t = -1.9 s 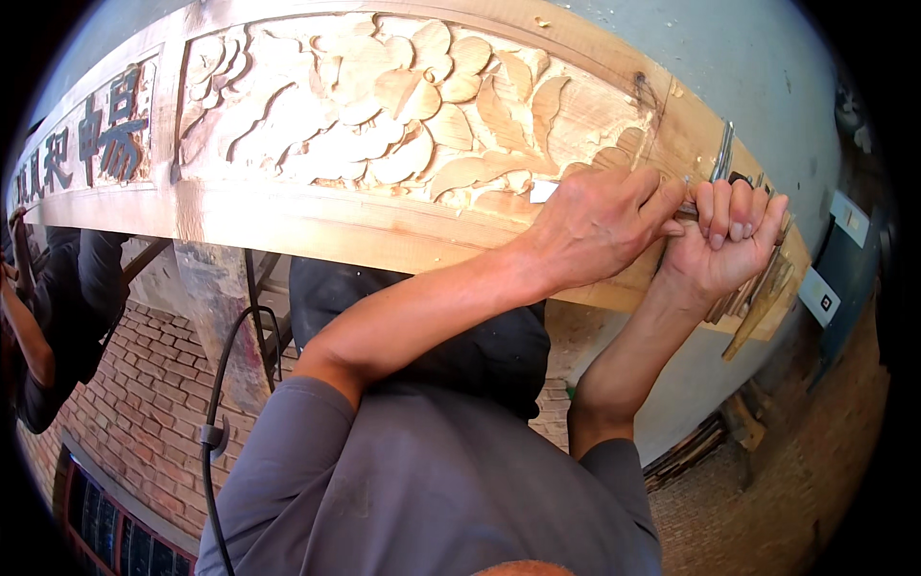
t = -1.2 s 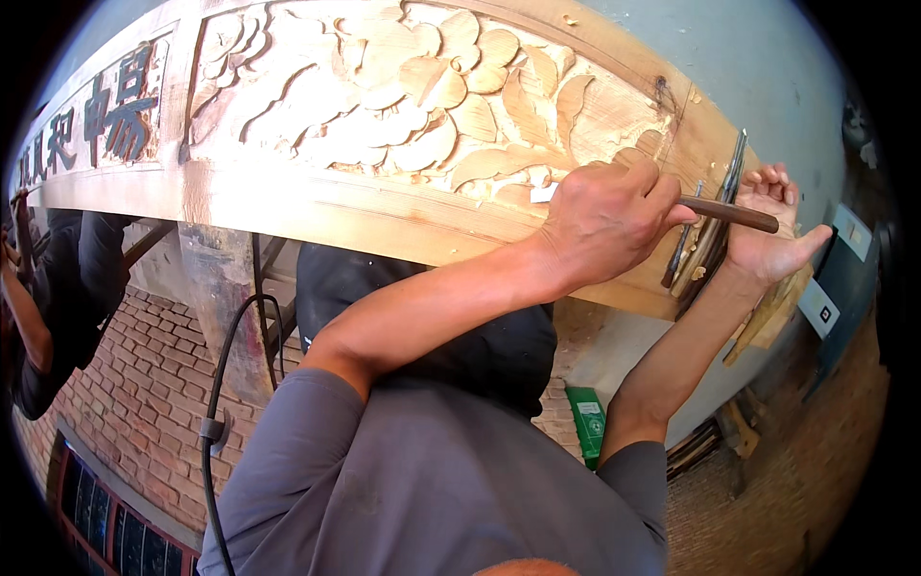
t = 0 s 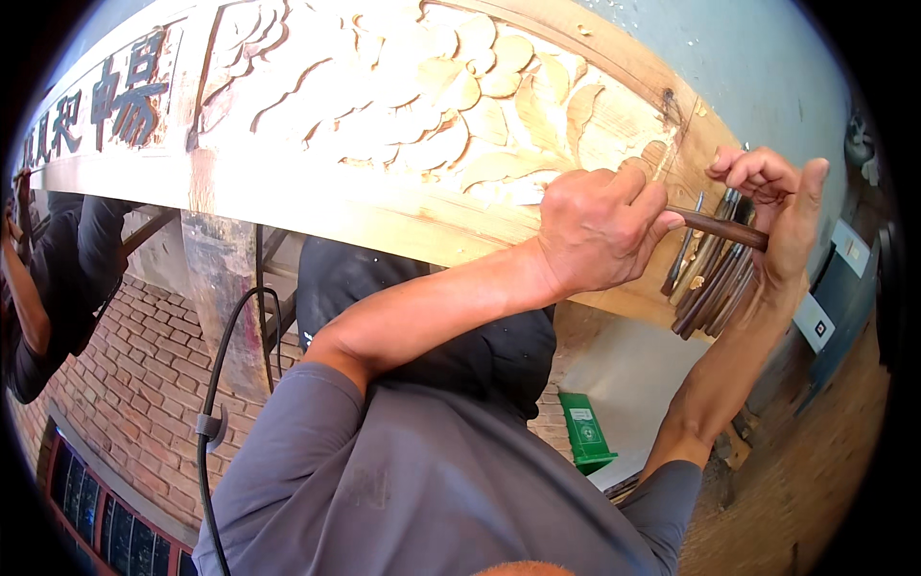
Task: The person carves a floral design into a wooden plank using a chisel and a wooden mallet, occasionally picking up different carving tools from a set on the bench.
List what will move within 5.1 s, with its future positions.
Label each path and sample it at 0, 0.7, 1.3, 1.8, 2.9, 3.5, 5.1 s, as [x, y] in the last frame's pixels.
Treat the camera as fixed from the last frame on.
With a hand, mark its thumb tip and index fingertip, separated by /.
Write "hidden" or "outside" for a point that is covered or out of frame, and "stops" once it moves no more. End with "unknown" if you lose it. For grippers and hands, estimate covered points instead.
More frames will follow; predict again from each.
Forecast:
wide flat chisel with a brown wooden handle: [673, 216] [678, 271] [644, 295] [647, 302] [644, 285] [632, 323] [706, 262]
left hand: [675, 212]/[642, 209] [669, 281]/[648, 256] [632, 308]/[611, 276] [640, 318]/[615, 281] [642, 309]/[607, 269] [625, 334]/[616, 292] [667, 265]/[703, 231]
right hand: [842, 165]/[780, 188] [693, 302]/[692, 273] [660, 324]/[662, 291] [732, 362]/[715, 304] [788, 489]/[760, 326] [790, 482]/[762, 378] [745, 293]/[738, 261]

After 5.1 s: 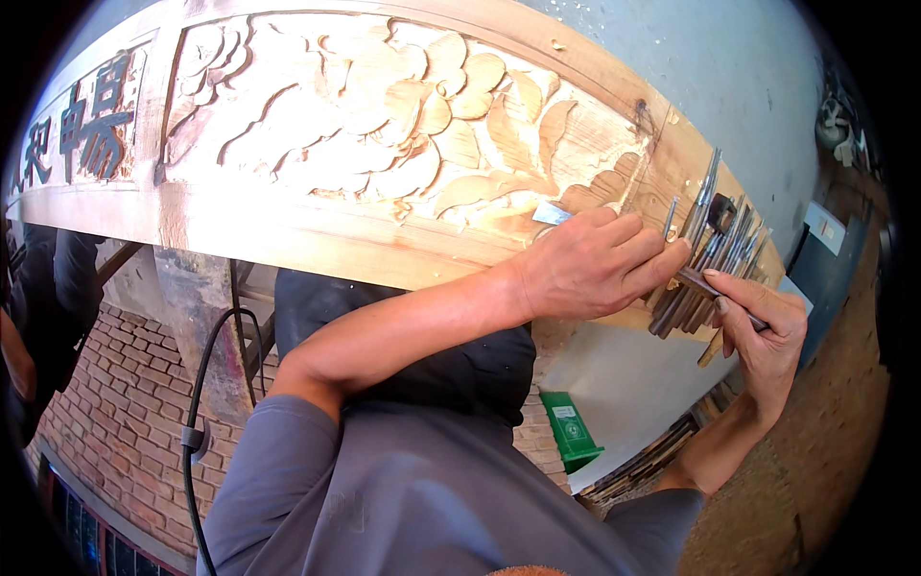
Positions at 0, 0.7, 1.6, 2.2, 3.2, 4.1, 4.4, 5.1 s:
wide flat chisel with a brown wooden handle: [682, 274] [690, 264] [679, 264] [670, 261] [675, 260] [664, 256] [673, 258] [662, 257]
left hand: [643, 277]/[678, 245] [646, 271]/[703, 236] [641, 269]/[676, 243] [653, 272]/[659, 248] [647, 268]/[669, 235] [647, 274]/[649, 242] [649, 276]/[668, 237] [648, 268]/[631, 247]
right hand: [721, 300]/[713, 271] [736, 286]/[726, 259] [710, 286]/[704, 266] [702, 281]/[696, 263] [706, 282]/[701, 263] [698, 275]/[690, 255] [701, 278]/[696, 259] [690, 271]/[683, 252]

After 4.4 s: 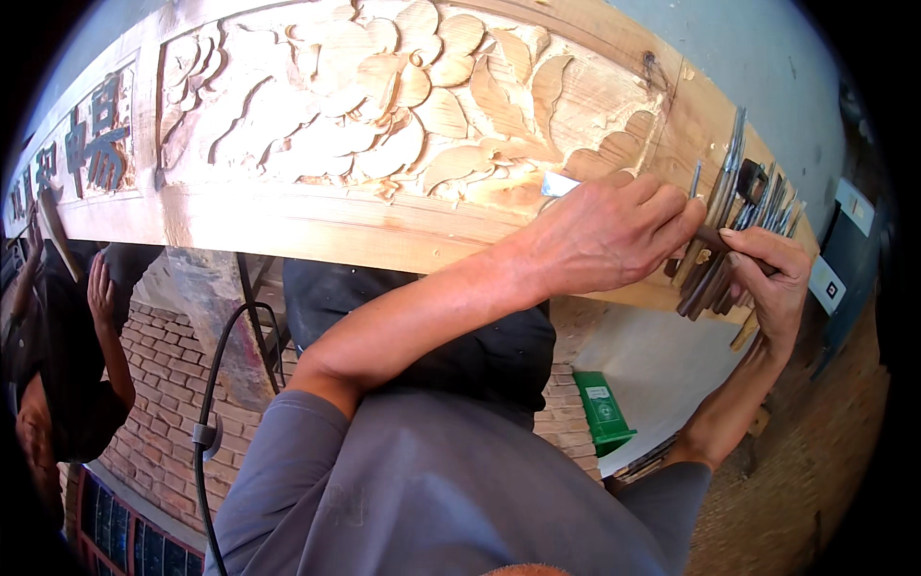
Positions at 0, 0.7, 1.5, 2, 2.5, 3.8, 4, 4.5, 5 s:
wide flat chisel with a brown wooden handle: [699, 232] [686, 230] [687, 239] [688, 233] [709, 225] [684, 199] [701, 213] [699, 203] [695, 188]
left hand: [673, 252]/[691, 207] [672, 243]/[651, 219] [673, 251]/[663, 216] [667, 238]/[658, 212] [661, 238]/[704, 193] [649, 214]/[658, 186] [662, 224]/[693, 191] [680, 221]/[678, 190] [677, 203]/[671, 180]
right hand: [731, 255]/[724, 232] [719, 247]/[710, 225] [711, 252]/[701, 229] [715, 247]/[703, 223] [761, 248]/[749, 225] [746, 217]/[730, 198] [760, 234]/[745, 213] [758, 220]/[745, 199] [760, 197]/[742, 178]

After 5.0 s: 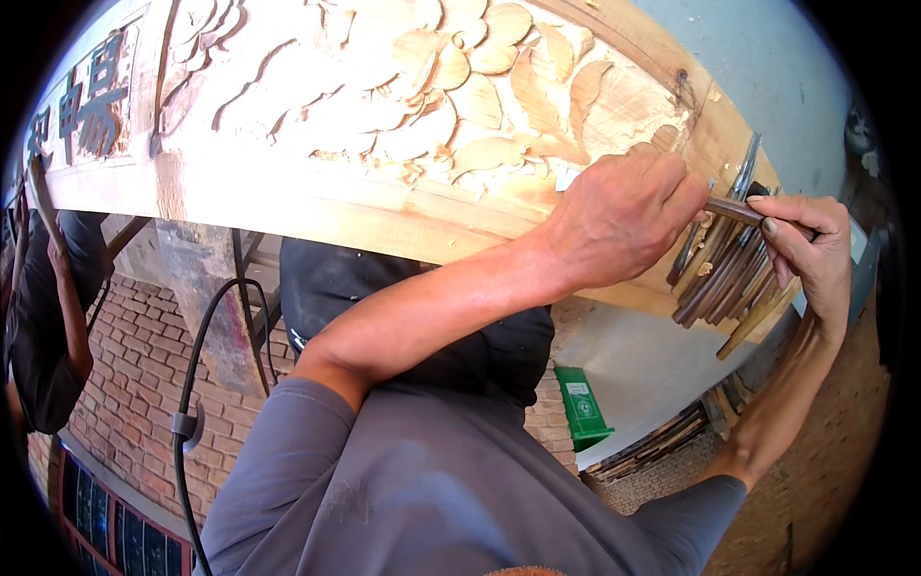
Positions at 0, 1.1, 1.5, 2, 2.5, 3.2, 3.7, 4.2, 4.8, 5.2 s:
wide flat chisel with a brown wooden handle: [709, 204] [713, 209] [704, 210] [689, 206] [675, 205] [693, 213] [692, 205] [670, 193] [741, 220] [688, 273]
left hand: [692, 217]/[689, 196] [695, 240]/[708, 182] [694, 232]/[681, 201] [684, 216]/[660, 203] [671, 214]/[649, 204] [691, 231]/[677, 205] [694, 219]/[671, 198] [673, 194]/[653, 175] [553, 217]/[550, 142] [560, 407]/[570, 391]
right hand: [768, 221]/[753, 201] [765, 223]/[749, 202] [748, 222]/[733, 204] [734, 222]/[718, 202] [722, 220]/[706, 197] [734, 227]/[721, 205] [737, 213]/[720, 192] [718, 200]/[698, 181] [758, 322]/[761, 294] [722, 352]/[721, 328]

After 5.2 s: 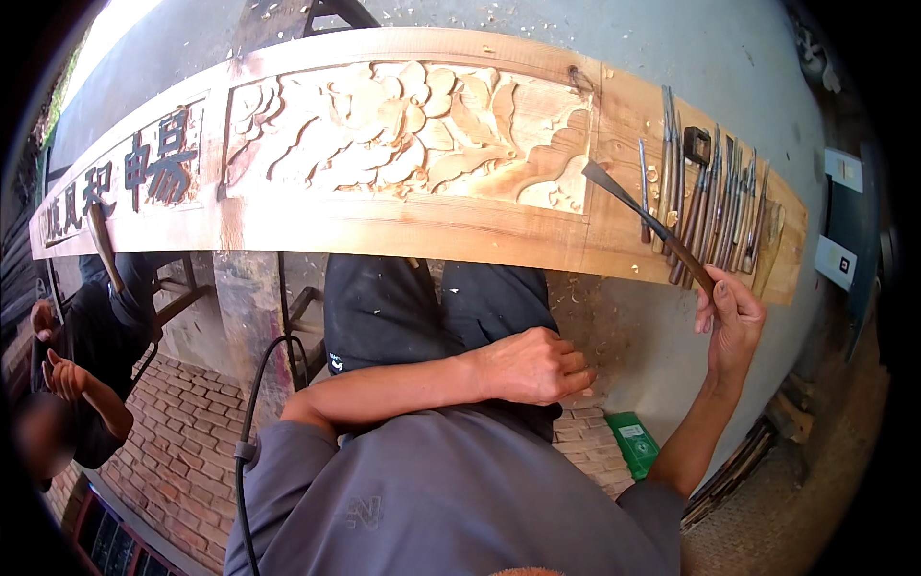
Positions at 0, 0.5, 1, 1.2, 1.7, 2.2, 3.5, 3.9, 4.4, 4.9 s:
wide flat chisel with a brown wooden handle: [658, 228] [634, 212] [656, 196] [655, 193] [654, 184] [650, 178] [647, 180] [642, 175] [632, 176] [622, 178]
left hand: [581, 390]/[586, 371] [617, 257]/[650, 231] [638, 218]/[645, 178] [639, 213]/[647, 174] [641, 202]/[645, 164] [642, 196]/[643, 159] [645, 196]/[639, 155] [645, 189]/[622, 171] [641, 184]/[612, 176] [627, 178]/[604, 174]
right hand: [719, 283]/[711, 265] [696, 243]/[688, 225] [692, 208]/[681, 191] [694, 203]/[682, 187] [694, 187]/[681, 176] [691, 178]/[678, 169] [681, 177]/[667, 168] [669, 172]/[657, 166] [655, 174]/[641, 166] [645, 181]/[628, 169]

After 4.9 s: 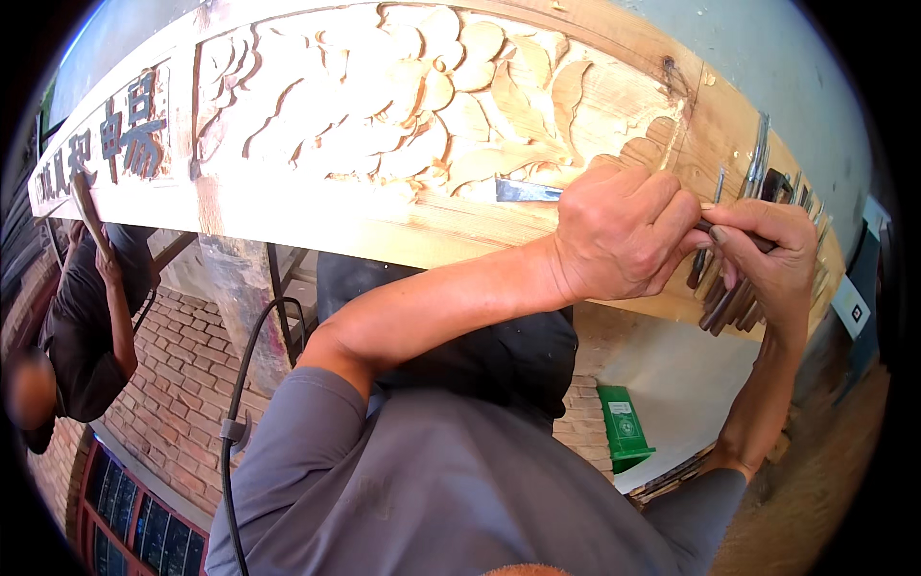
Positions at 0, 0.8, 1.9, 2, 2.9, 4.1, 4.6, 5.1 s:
wide flat chisel with a brown wooden handle: [694, 222] [675, 299] [669, 296] [668, 296] [658, 301] [677, 388] [625, 423] [602, 470]
left hand: [702, 229]/[677, 215] [655, 304]/[661, 274] [657, 301]/[640, 275] [656, 301]/[638, 274] [653, 304]/[647, 277] [653, 388]/[669, 362] [611, 431]/[619, 412] [579, 457]/[582, 445]
right hand: [717, 230]/[703, 209] [695, 322]/[695, 300] [687, 316]/[691, 295] [686, 315]/[690, 294] [676, 326]/[681, 307] [709, 436]/[711, 392] [669, 458]/[682, 429] [613, 503]/[627, 468]

